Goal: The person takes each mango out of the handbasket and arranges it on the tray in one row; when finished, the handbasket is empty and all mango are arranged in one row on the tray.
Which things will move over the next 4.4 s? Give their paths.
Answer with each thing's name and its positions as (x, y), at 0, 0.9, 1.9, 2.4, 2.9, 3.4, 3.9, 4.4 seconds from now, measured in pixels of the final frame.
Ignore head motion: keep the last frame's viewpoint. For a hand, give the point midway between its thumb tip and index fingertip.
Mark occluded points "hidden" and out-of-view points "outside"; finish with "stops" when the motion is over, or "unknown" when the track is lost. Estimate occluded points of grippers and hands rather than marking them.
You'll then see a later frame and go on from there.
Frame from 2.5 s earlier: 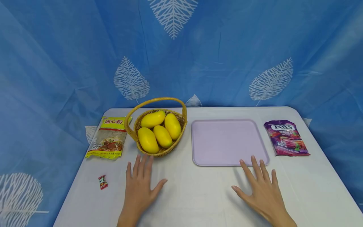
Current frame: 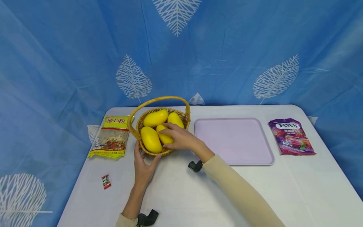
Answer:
yellow mango: (165, 134) (165, 134) (180, 127) (200, 126) (206, 130) (205, 132) stops
right hand: (162, 140) (163, 139) (179, 132) (201, 131) (207, 131) (206, 133) (208, 135) (210, 135)

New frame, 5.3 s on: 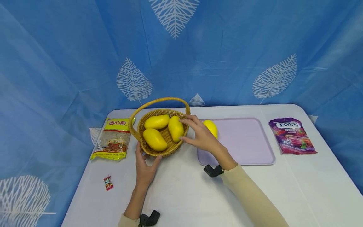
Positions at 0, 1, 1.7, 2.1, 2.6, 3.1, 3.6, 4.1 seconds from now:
yellow mango: (176, 129) (173, 130) (172, 130) (173, 128) (174, 127) (180, 127) (202, 122) (226, 123)
right hand: (181, 130) (170, 135) (169, 135) (170, 133) (171, 133) (179, 136) (201, 131) (224, 131)

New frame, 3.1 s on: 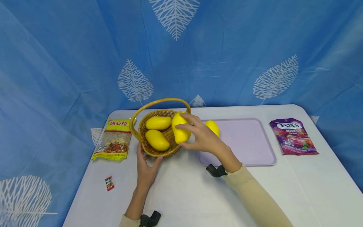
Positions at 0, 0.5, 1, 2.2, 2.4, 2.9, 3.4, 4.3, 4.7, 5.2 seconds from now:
yellow mango: (181, 128) (203, 123) (226, 124) (227, 134) stops
right hand: (180, 136) (201, 132) (225, 132) (225, 141) (226, 141) (224, 139) (211, 135) (175, 140) (165, 142) (157, 145)

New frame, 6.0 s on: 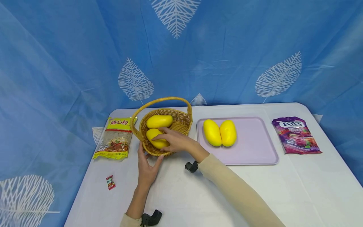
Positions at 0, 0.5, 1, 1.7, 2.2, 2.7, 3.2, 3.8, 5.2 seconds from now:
yellow mango: (158, 139) (158, 139) (158, 137) (168, 132) (192, 126) (216, 124) (238, 124) (249, 129) (244, 133)
right hand: (157, 146) (158, 145) (158, 144) (168, 139) (193, 133) (217, 132) (239, 130) (249, 133) (246, 134)

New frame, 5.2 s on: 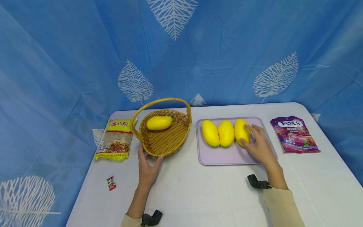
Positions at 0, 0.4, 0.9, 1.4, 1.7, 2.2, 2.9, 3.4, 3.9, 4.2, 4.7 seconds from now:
yellow mango: (159, 123) (159, 123) (159, 123) (159, 123) (159, 123) (159, 123) (158, 124) (158, 126) (159, 129) stops
right hand: (245, 134) (239, 130) (221, 133) (196, 140) (184, 138) (172, 129) (161, 129) (161, 131) (159, 135) stops

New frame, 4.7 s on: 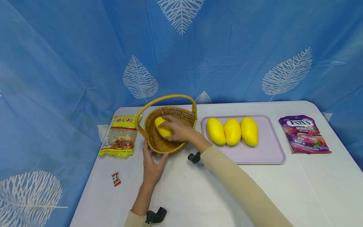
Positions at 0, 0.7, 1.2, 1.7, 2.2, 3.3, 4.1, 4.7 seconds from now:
yellow mango: (164, 127) (171, 127) (182, 128) (195, 128) (214, 126) (262, 123) (268, 132) (267, 133)
right hand: (163, 133) (169, 133) (180, 134) (193, 135) (212, 132) (261, 128) (267, 134) (266, 133)

